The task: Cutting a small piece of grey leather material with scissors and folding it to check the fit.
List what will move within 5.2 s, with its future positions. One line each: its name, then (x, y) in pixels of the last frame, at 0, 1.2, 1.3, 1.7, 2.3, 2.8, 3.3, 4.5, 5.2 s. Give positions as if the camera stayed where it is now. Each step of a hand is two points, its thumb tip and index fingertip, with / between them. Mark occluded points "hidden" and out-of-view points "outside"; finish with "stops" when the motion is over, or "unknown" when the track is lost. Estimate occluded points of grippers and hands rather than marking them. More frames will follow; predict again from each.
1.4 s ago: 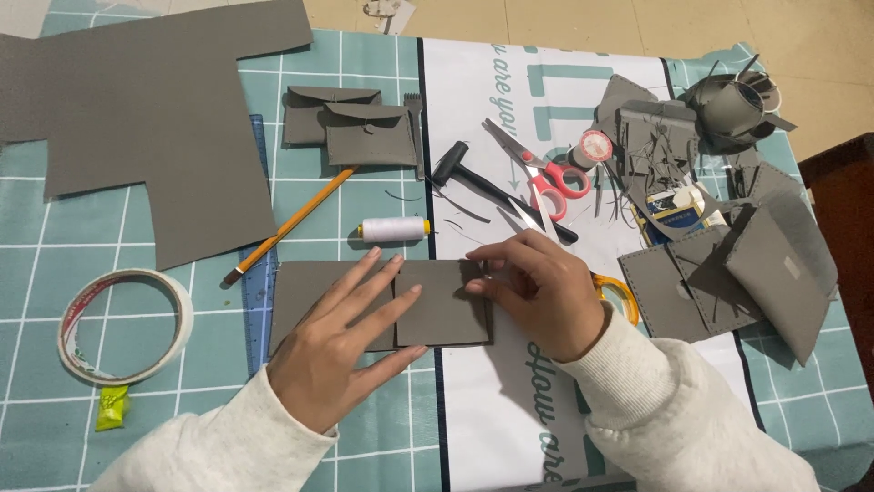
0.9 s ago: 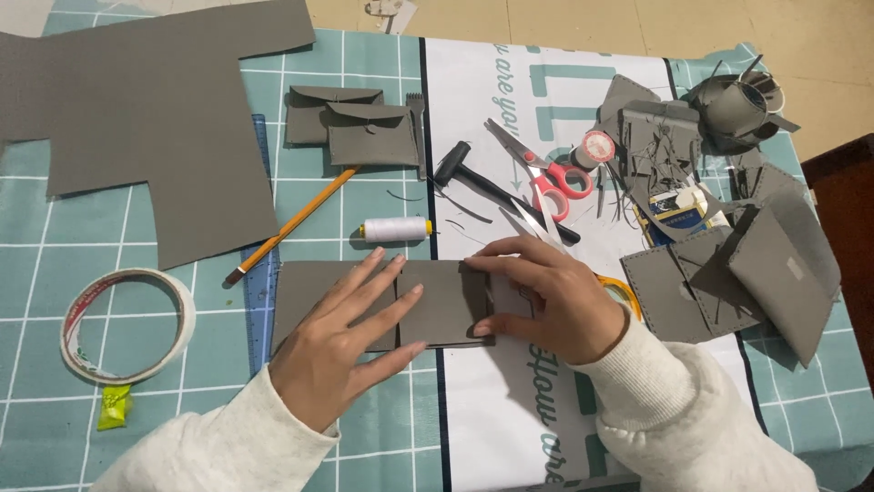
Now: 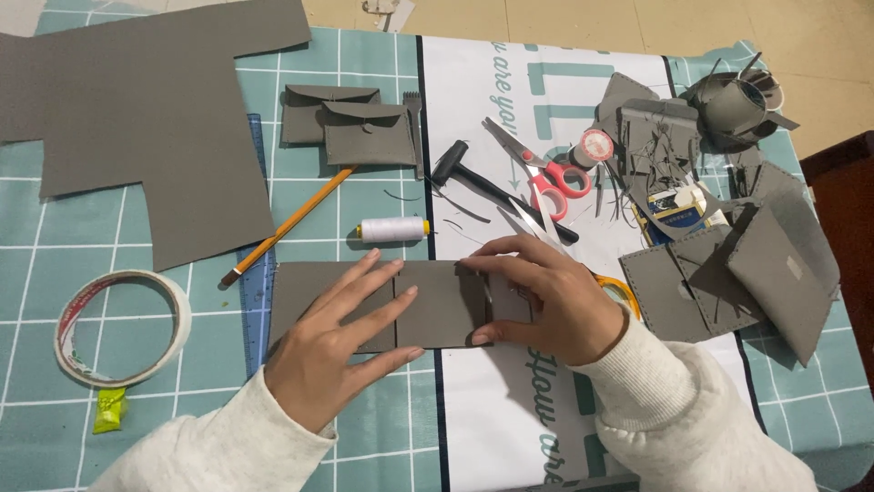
small grey leather rectangle: (442, 303) (441, 312) (442, 312) (442, 312) (439, 311) (439, 313) (438, 313) (442, 309) (502, 258)
left hand: (412, 356)/(413, 291) (520, 448)/(473, 317) (523, 446)/(471, 316) (529, 442)/(465, 318) (416, 354)/(419, 326) (406, 338)/(429, 335) (417, 340)/(447, 334) (423, 340)/(465, 328) (434, 348)/(429, 324)
right hand: (475, 341)/(466, 261) (515, 294)/(503, 279) (496, 310)/(482, 290) (484, 318)/(480, 299) (485, 339)/(480, 298) (483, 342)/(478, 299) (480, 343)/(480, 304) (456, 272)/(456, 263) (536, 227)/(537, 215)

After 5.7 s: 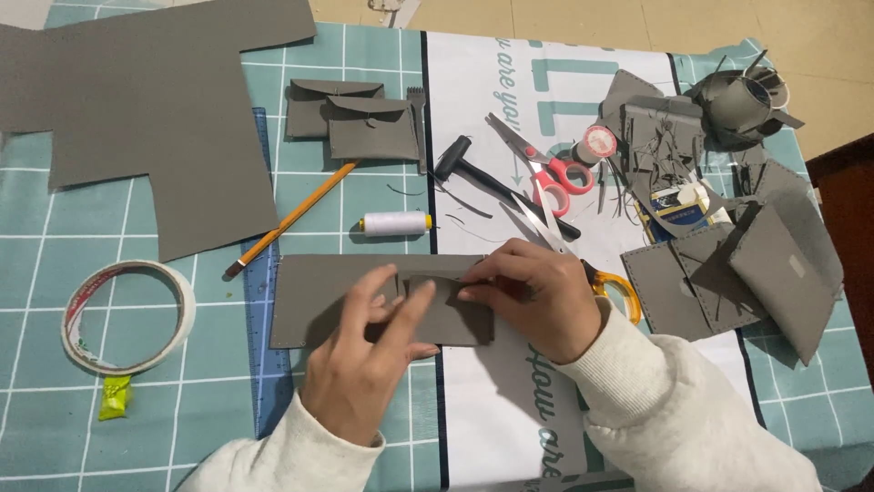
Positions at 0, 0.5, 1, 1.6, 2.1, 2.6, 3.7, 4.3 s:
left hand: (429, 345)/(426, 292) (440, 352)/(435, 310) (436, 348)/(436, 315) (437, 341)/(433, 319) (439, 335)/(434, 322) (430, 342)/(441, 325) stops
right hand: (464, 288)/(467, 281) (455, 296)/(459, 269) (468, 272)/(468, 268) (469, 265)/(467, 262) (472, 261)/(469, 259) (472, 261)/(471, 261) (486, 261)/(484, 261) (486, 260)/(487, 258)

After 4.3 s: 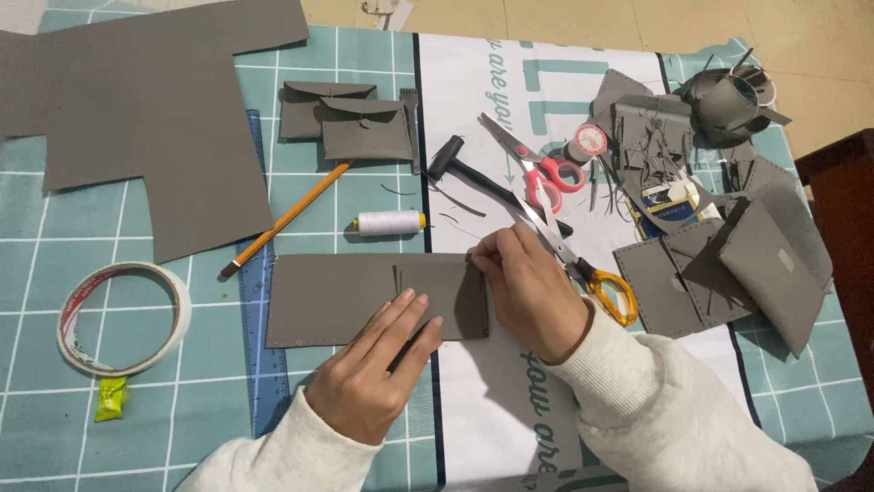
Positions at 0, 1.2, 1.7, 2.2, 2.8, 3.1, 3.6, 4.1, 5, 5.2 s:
left hand: (423, 339)/(437, 323) (434, 340)/(431, 317) (432, 345)/(431, 316) (430, 343)/(431, 318) (430, 342)/(426, 303) (416, 354)/(413, 291) (406, 341)/(409, 297) (404, 329)/(407, 310) (406, 340)/(401, 311) (407, 342)/(402, 309)
right hand: (482, 258)/(483, 256) (478, 335)/(495, 311) (482, 333)/(491, 316) (486, 327)/(490, 291) (473, 335)/(480, 307) (475, 334)/(482, 308) (474, 331)/(480, 304) (474, 336)/(481, 306) (474, 334)/(484, 304) (475, 336)/(486, 299)

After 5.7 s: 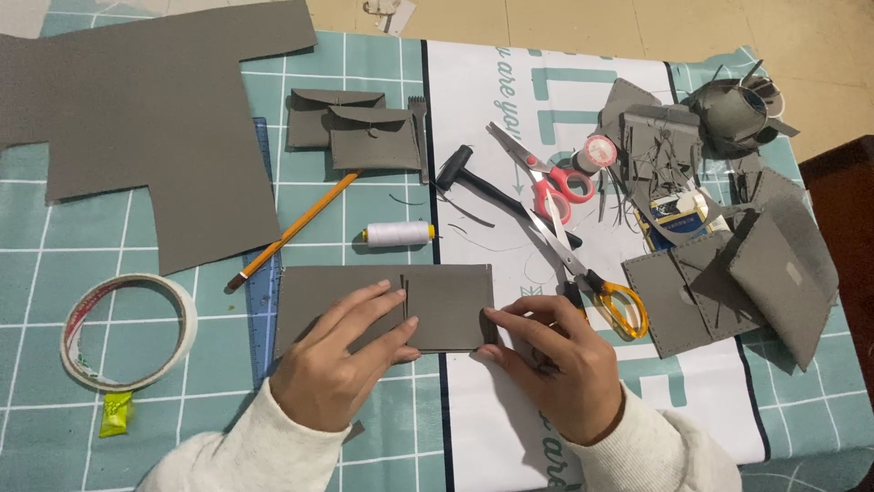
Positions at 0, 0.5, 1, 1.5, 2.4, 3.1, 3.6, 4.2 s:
small grey leather rectangle: (451, 312) (450, 311) (450, 311) (450, 311) (467, 331) (451, 317) stops
left hand: (413, 355)/(409, 324) (416, 351)/(406, 326) (418, 349)/(418, 322) (361, 341)/(431, 330) (396, 328)/(398, 287) (390, 311)/(396, 268) (426, 355)/(413, 294) (425, 362)/(410, 301)
right hand: (484, 348)/(493, 313) (484, 350)/(496, 311) (501, 334)/(500, 300) (465, 277)/(466, 270) (484, 299)/(495, 294) (461, 294)/(476, 285) (466, 316)/(472, 287) (485, 360)/(483, 311)

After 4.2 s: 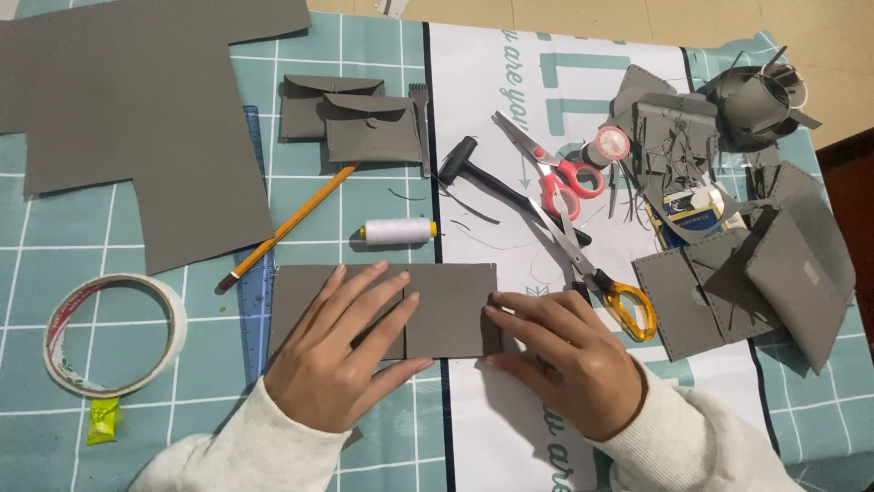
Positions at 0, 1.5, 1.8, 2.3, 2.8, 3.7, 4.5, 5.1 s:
left hand: (428, 362)/(413, 300) (420, 361)/(410, 311) (417, 363)/(409, 311) (420, 350)/(426, 328) stops
right hand: (491, 360)/(490, 310) (491, 359)/(493, 310) (495, 367)/(494, 312) (474, 277)/(472, 268) (478, 263)/(473, 263) (509, 285)/(513, 267) (487, 363)/(491, 279) (484, 369)/(480, 267)

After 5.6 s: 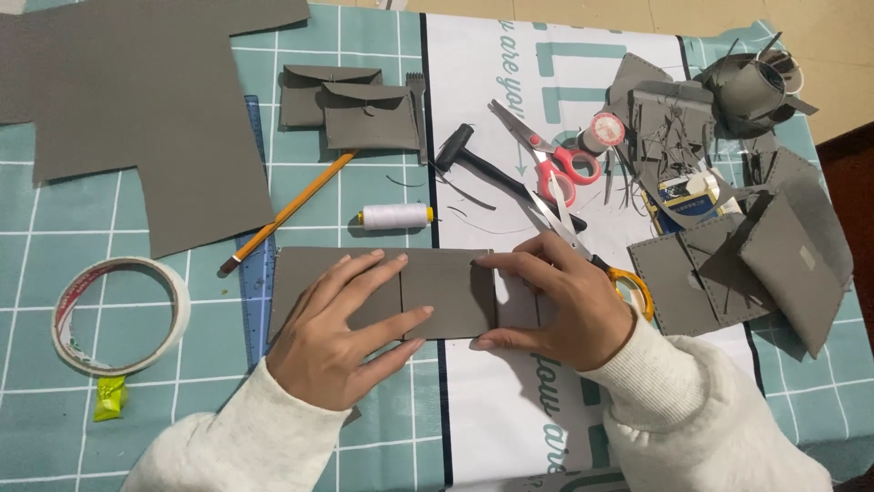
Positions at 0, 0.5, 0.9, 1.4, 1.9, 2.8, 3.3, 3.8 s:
left hand: (421, 335)/(426, 309) (417, 335)/(418, 294) (417, 338)/(418, 295) (417, 334)/(414, 297) (421, 336)/(414, 297) (385, 315)/(439, 309) (390, 318)/(439, 308) (391, 321)/(438, 309)
right hand: (481, 350)/(481, 259) (482, 347)/(483, 262) (484, 346)/(485, 262) (488, 336)/(489, 259) (485, 332)/(489, 269) (488, 286)/(485, 243) (480, 264)/(481, 254) (481, 250)/(479, 253)

